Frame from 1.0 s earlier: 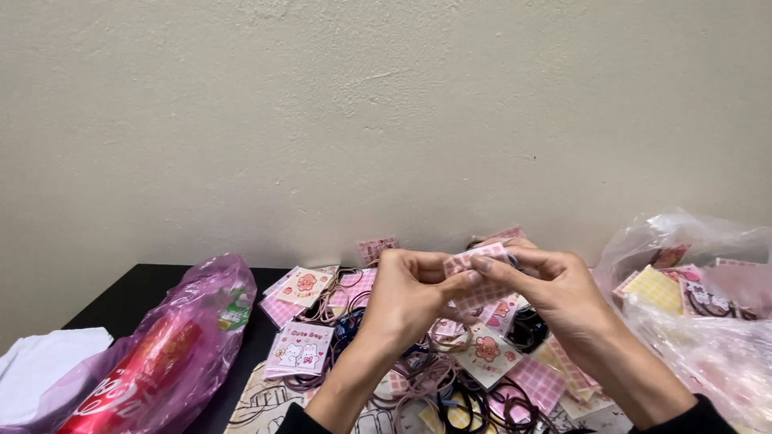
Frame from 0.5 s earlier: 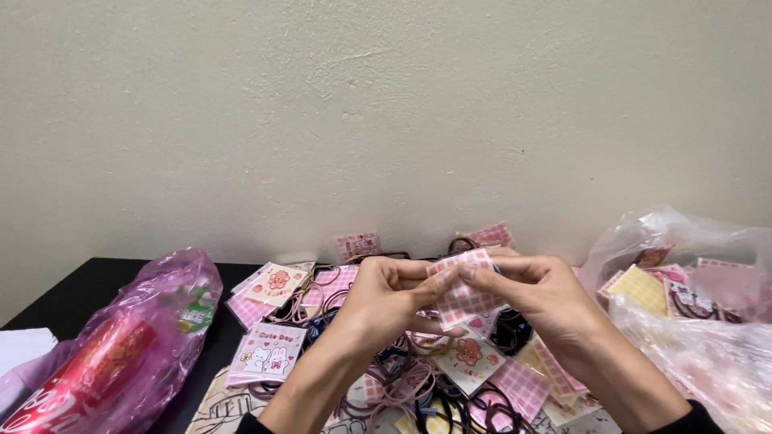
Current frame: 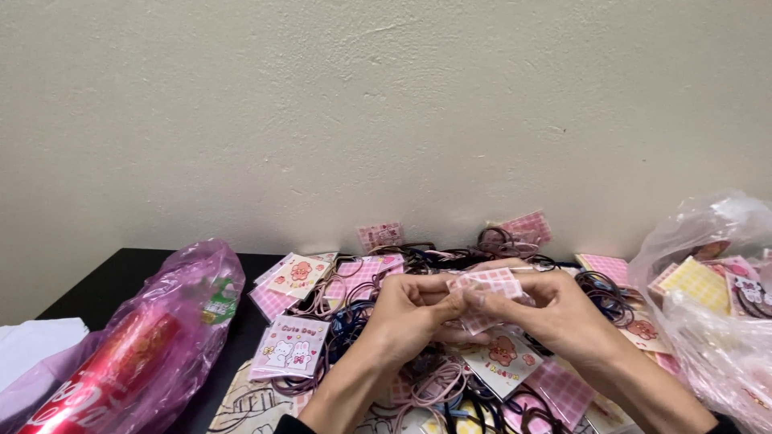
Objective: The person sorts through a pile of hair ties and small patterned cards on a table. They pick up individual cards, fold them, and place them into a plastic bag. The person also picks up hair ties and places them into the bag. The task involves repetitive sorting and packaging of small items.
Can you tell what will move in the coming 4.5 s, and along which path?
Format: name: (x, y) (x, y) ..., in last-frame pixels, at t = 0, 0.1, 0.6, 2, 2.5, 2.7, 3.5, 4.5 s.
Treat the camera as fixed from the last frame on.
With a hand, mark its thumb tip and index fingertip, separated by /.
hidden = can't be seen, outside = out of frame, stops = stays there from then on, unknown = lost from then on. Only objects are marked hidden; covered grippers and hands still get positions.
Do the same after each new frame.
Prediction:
pink checkered card packet: (485, 298) (483, 299) (475, 279) (470, 305) (470, 301) (469, 299) (470, 300) hidden
left hand: (473, 300)/(486, 292) (477, 304)/(487, 293) (462, 289)/(462, 261) (473, 298)/(475, 286) (472, 307)/(473, 285) (474, 310)/(472, 282) (465, 288)/(473, 284) (472, 294)/(478, 302)
right hand: (474, 300)/(458, 291) (472, 305)/(457, 298) (474, 301)/(463, 282) (502, 284)/(504, 267) (511, 271)/(490, 278) (501, 279)/(491, 273) (501, 284)/(500, 262) outside

